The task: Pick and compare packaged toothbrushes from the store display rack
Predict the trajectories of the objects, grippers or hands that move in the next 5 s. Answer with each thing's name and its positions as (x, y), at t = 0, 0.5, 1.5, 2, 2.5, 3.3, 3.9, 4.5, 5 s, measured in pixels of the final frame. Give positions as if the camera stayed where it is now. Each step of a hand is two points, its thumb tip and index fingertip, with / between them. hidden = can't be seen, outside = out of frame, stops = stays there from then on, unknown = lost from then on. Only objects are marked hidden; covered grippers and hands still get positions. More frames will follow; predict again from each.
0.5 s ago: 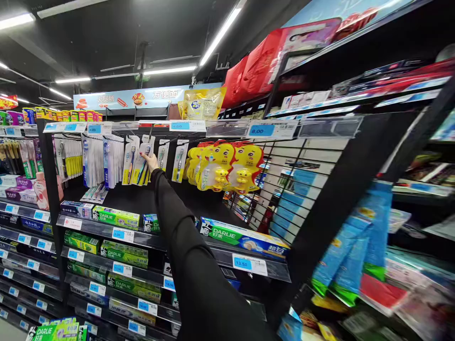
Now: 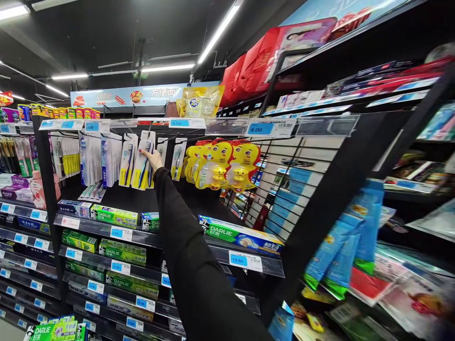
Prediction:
bunch of white and yellow toothbrush packs: (144, 161) (145, 164) (144, 170) (150, 171) (153, 174) (95, 306) outside outside outside
right hand: (140, 151)/(144, 150) (141, 152)/(143, 149) (140, 149)/(142, 151) (146, 146)/(146, 150) (147, 147)/(149, 152) (89, 274)/(96, 266) outside/(78, 320) outside outside

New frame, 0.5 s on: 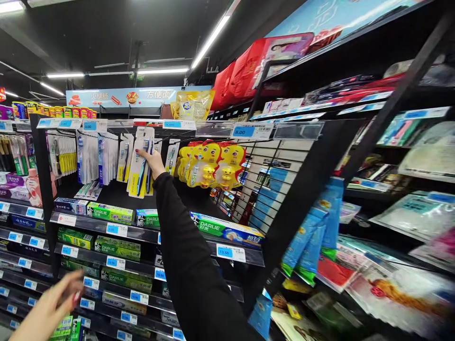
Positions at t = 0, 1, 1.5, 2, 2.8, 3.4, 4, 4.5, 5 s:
bunch of white and yellow toothbrush packs: (141, 163) (140, 167) (146, 168) (149, 171) (93, 297) outside outside outside outside
left hand: (81, 281)/(86, 266) (148, 184)/(139, 177) (158, 181)/(145, 174) (163, 183)/(146, 176) (95, 309)/(100, 285) outside outside outside outside
right hand: (138, 151)/(140, 148) (136, 148)/(138, 150) (142, 145)/(143, 149) (144, 146)/(145, 151) (87, 267)/(94, 260) (67, 334)/(76, 313) outside outside outside

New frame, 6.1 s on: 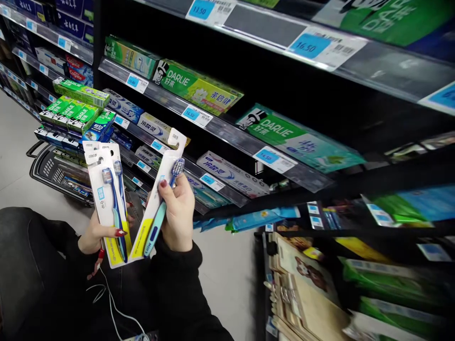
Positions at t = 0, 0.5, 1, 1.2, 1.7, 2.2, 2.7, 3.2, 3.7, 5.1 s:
bunch of white and yellow toothbrush packs: (109, 203) outside (14, 180) (22, 181) (50, 185) (119, 204) (118, 198) (108, 197) (66, 185) (86, 187)
packaged teal and navy toothbrush: (159, 197) (111, 177) (91, 185) (85, 188) hidden hidden hidden hidden hidden hidden
packaged teal and navy toothbrush: hidden hidden hidden hidden hidden hidden (131, 203) (166, 211) (150, 171) hidden
left hand: (121, 233)/(125, 205) (27, 217)/(23, 184) (47, 214)/(45, 182) (49, 211)/(54, 182) (69, 215)/(75, 188) (127, 232)/(128, 204) (130, 232)/(133, 207) (113, 222)/(123, 205) (79, 211)/(83, 189) (91, 214)/(100, 196)
right hand: (163, 177)/(167, 176) (110, 180)/(112, 178) unknown

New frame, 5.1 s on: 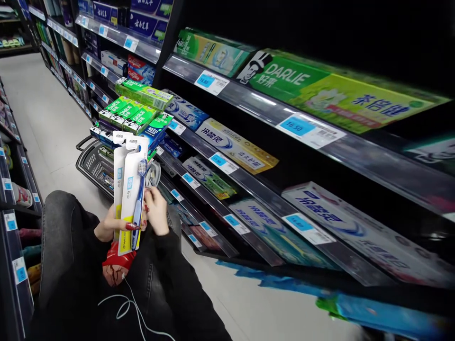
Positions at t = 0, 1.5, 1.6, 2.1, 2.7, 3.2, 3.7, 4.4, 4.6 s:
bunch of white and yellow toothbrush packs: (130, 194) (141, 204) (141, 204) (140, 201) (138, 199) (133, 198) stops
packaged dark blue toothbrush: hidden (252, 230) (249, 230) (241, 223) (276, 233) (202, 213) (245, 230) (230, 225) (231, 221)
left hand: (133, 226)/(143, 207) (144, 216)/(156, 202) (144, 217)/(156, 202) (144, 216)/(156, 203) (141, 215)/(152, 200) (138, 212)/(148, 197) stops

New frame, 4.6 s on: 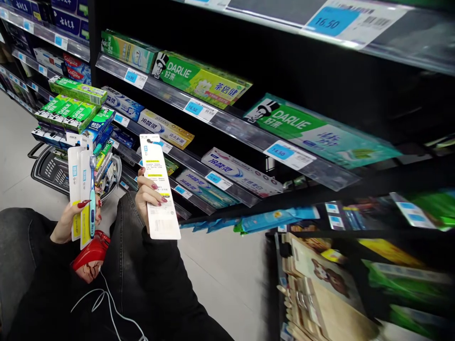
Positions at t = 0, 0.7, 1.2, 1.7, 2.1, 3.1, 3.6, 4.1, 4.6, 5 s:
bunch of white and yellow toothbrush packs: (82, 191) (37, 186) (44, 184) (88, 182) (117, 190) (74, 183) stops
packaged dark blue toothbrush: (159, 188) (87, 176) (88, 188) hidden hidden hidden hidden hidden hidden hidden
packaged light blue toothbrush: hidden hidden hidden hidden (128, 202) (150, 195) (140, 215) (139, 193) (124, 179) (127, 179)
left hand: (86, 203)/(96, 189) (42, 198)/(56, 176) (49, 195)/(62, 177) (96, 205)/(103, 198) (122, 215)/(122, 198) (80, 196)/(89, 185) stops
right hand: (151, 177)/(155, 173) (98, 181)/(103, 183) (95, 196)/(98, 194) (112, 191)/(112, 182) (136, 196)/(121, 188) (173, 171)/(144, 169) (164, 204)/(122, 203) (158, 169)/(125, 172) (125, 177)/(126, 172) (129, 177)/(133, 176)

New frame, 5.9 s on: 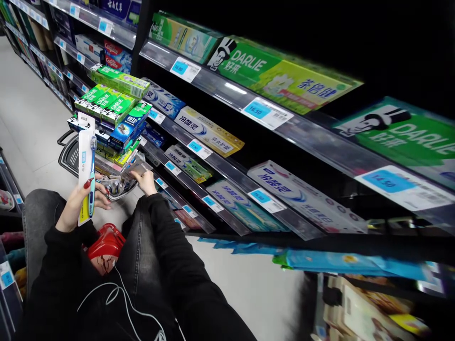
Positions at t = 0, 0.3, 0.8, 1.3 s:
bunch of white and yellow toothbrush packs: (87, 169) (87, 168) (93, 168) (150, 181)
packaged light blue toothbrush: (132, 168) (118, 172) (115, 181) hidden
left hand: (92, 184)/(101, 175) (93, 182)/(101, 175) (96, 183)/(106, 176) (144, 206)/(139, 198)
right hand: (131, 170)/(131, 170) (125, 173)/(124, 175) (123, 186)/(121, 187) (150, 189)/(143, 172)

